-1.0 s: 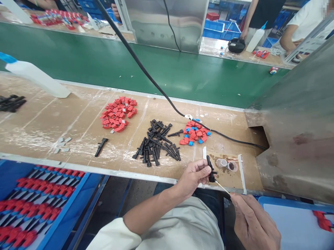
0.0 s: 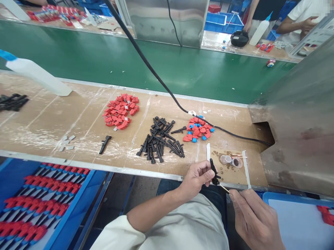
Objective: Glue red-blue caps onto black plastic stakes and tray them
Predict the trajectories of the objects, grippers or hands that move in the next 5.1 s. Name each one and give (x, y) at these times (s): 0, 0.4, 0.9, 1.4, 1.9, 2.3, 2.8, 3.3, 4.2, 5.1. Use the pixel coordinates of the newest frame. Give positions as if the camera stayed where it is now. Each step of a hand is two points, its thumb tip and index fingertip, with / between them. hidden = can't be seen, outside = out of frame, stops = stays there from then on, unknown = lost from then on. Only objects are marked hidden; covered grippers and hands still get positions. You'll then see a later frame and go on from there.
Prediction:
black plastic stake: (214, 172) (212, 172) (210, 173) (210, 175) (208, 174) (208, 173) (208, 171) (207, 170) (177, 164) (179, 162)
thin wooden glue stick: (224, 188) (221, 188) (219, 187) (219, 184) (218, 185) (225, 188) (257, 173) (245, 164) hidden hidden
left hand: (216, 171)/(215, 174) (216, 171)/(212, 176) (213, 173)/(214, 179) (213, 174)/(213, 179) (210, 174)/(211, 179) (211, 172)/(210, 175) (210, 170)/(209, 171) (208, 169)/(209, 170) (176, 163)/(180, 163) (177, 160)/(181, 160)
right hand: (236, 197)/(227, 192) (230, 198)/(222, 196) (226, 195)/(221, 195) (227, 182)/(228, 195) (226, 184)/(229, 198) (234, 188)/(234, 201) (265, 179)/(259, 182) (245, 167)/(242, 162) (191, 139)/(181, 138) (207, 150)/(204, 139)

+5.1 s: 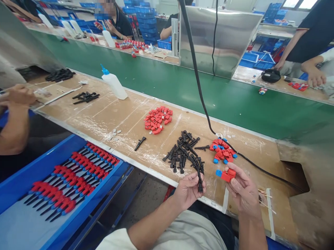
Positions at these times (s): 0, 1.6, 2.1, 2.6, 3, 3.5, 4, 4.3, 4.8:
black plastic stake: (200, 181) (209, 186) (201, 178) (191, 174) (191, 174) (192, 177) (199, 178) (202, 180) (195, 176)
red and blue plastic cap: (226, 175) (222, 186) (221, 186) (214, 178) (211, 189) (209, 190) (224, 192) (229, 194) (232, 201)
left hand: (200, 178)/(200, 179) (210, 182)/(214, 182) (203, 177)/(204, 177) (193, 171)/(193, 172) (192, 173)/(192, 172) (194, 175)/(193, 174) (200, 175)/(200, 174) (204, 176)/(202, 176) (197, 173)/(196, 171)
right hand: (232, 178)/(228, 165) (227, 193)/(223, 183) (220, 192)/(220, 184) (215, 182)/(217, 175) (209, 187)/(209, 185) (208, 190)/(209, 191) (228, 192)/(220, 189) (231, 195)/(224, 189) (237, 201)/(230, 195)

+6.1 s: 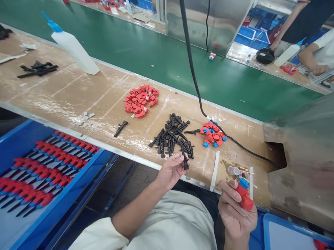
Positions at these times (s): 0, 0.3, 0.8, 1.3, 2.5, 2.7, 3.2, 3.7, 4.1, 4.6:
black plastic stake: (185, 160) (185, 160) (195, 168) (200, 172) (202, 171) (203, 173) (203, 179) (205, 184) (204, 176) (209, 184)
red and blue plastic cap: (244, 194) (242, 194) (211, 185) (208, 186) (205, 183) (208, 186) (208, 196) (210, 205) (208, 194) (214, 206)
left hand: (186, 157)/(185, 156) (186, 157)/(185, 156) (198, 165)/(195, 170) (206, 170)/(196, 174) (208, 173)/(199, 176) (207, 175)/(206, 178) (202, 201)/(214, 191) (207, 203)/(218, 205) (203, 187)/(213, 191) (205, 197)/(211, 201)
right hand: (243, 200)/(238, 186) (240, 197)/(236, 186) (215, 186)/(211, 179) (213, 187)/(209, 174) (207, 190)/(209, 175) (211, 189)/(204, 177) (204, 195)/(211, 188) (206, 202)/(211, 195) (204, 194)/(210, 183) (206, 206)/(213, 195)

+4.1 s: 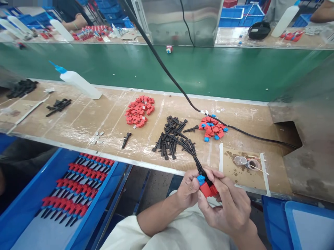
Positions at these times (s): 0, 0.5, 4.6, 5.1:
black plastic stake: (201, 170) (210, 177) outside outside
red and blue plastic cap: (207, 187) (217, 199) outside outside
left hand: (198, 181)/(213, 184) (201, 190)/(212, 194) outside outside
right hand: (204, 188)/(208, 176) (207, 199)/(212, 187) (206, 246)/outside unknown

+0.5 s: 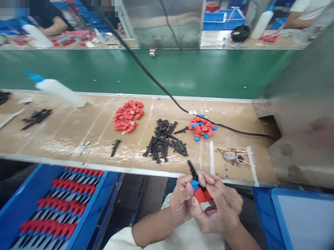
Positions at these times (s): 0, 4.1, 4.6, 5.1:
black plastic stake: (194, 174) outside stops
red and blue plastic cap: (201, 193) outside stops
left hand: (187, 187)/(200, 189) outside outside outside
right hand: (196, 195)/(199, 183) (202, 242)/outside unknown

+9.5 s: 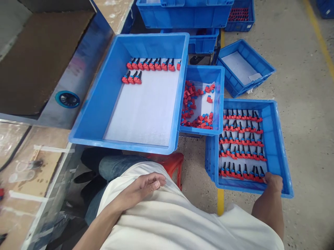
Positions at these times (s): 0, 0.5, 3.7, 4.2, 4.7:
left hand: (159, 182)/(165, 181) (159, 184)/(164, 183) outside outside outside

